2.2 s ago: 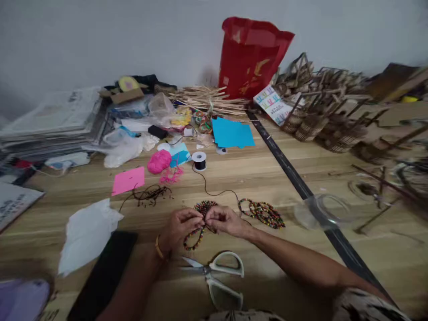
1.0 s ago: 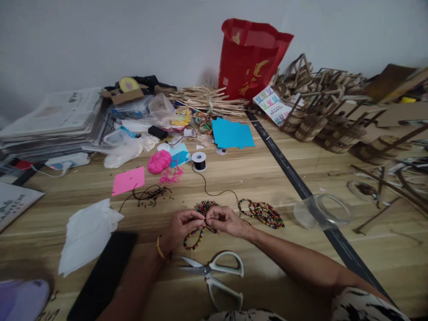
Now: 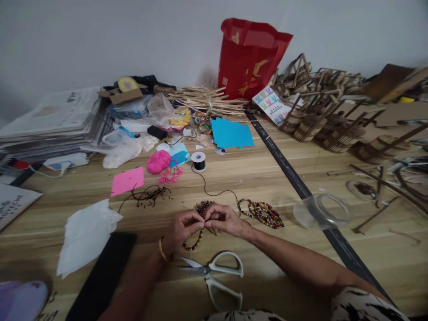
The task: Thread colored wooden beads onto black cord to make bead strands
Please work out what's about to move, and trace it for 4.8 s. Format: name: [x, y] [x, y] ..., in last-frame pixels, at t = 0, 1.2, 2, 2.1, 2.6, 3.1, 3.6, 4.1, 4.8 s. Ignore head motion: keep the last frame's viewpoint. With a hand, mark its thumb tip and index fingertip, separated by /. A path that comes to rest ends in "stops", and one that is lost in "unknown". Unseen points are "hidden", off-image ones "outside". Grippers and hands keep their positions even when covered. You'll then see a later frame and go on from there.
left hand: [205, 225]/[204, 226] [196, 214]/[194, 217] [199, 216]/[197, 219] [201, 218]/[198, 221] [202, 220]/[200, 222] [203, 222]/[201, 224] [202, 221]/[200, 223] [196, 218]/[196, 218] [193, 222]/[195, 223]

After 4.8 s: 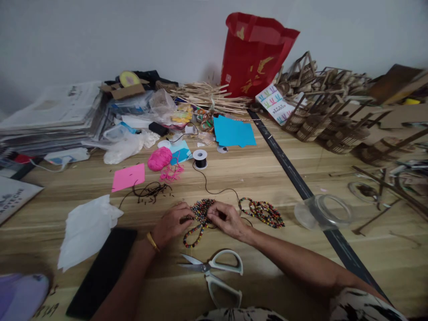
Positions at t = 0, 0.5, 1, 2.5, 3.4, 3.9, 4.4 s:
left hand: [194, 219]/[196, 220] [193, 220]/[196, 220] [190, 220]/[193, 221] [201, 222]/[200, 219] stops

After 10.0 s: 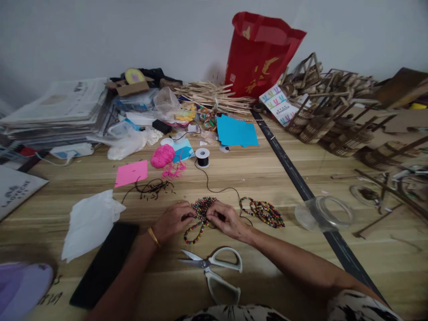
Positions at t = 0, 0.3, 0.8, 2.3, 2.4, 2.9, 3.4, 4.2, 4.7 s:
left hand: [194, 217]/[196, 218] [194, 217]/[196, 219] [197, 215]/[196, 214] [204, 218]/[203, 217] [203, 219]/[203, 217] stops

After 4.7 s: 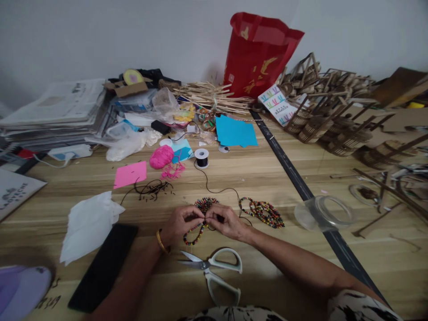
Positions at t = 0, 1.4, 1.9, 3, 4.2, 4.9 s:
left hand: [204, 221]/[204, 221] [204, 221]/[204, 219] [204, 220]/[203, 221] [194, 214]/[193, 215] [199, 216]/[199, 219] [202, 222]/[203, 225]

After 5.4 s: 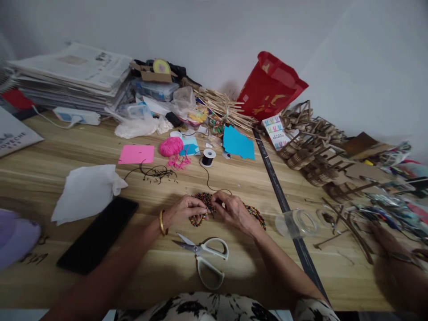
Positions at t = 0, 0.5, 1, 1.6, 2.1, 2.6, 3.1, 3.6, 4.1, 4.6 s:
black cord strung with colored wooden beads: [195, 224] [194, 221] [195, 220] [199, 219] [204, 217] [211, 209] [215, 214] [217, 214] [212, 215] [207, 207]
left hand: [209, 212]/[207, 218] [208, 208]/[204, 212] [209, 206]/[205, 211] [209, 205]/[207, 210] [212, 202]/[210, 207] [220, 199]/[218, 201] [219, 204]/[217, 208] [212, 200]/[208, 202] [199, 195]/[197, 192] [190, 188]/[188, 187]
right hand: [215, 204]/[212, 205] [214, 206]/[210, 207] [212, 206]/[209, 206] [214, 210]/[206, 206] [217, 207]/[214, 207] [223, 202]/[221, 202] [226, 208]/[224, 209] [237, 209]/[235, 213] [236, 213]/[234, 220] [233, 219]/[231, 226]

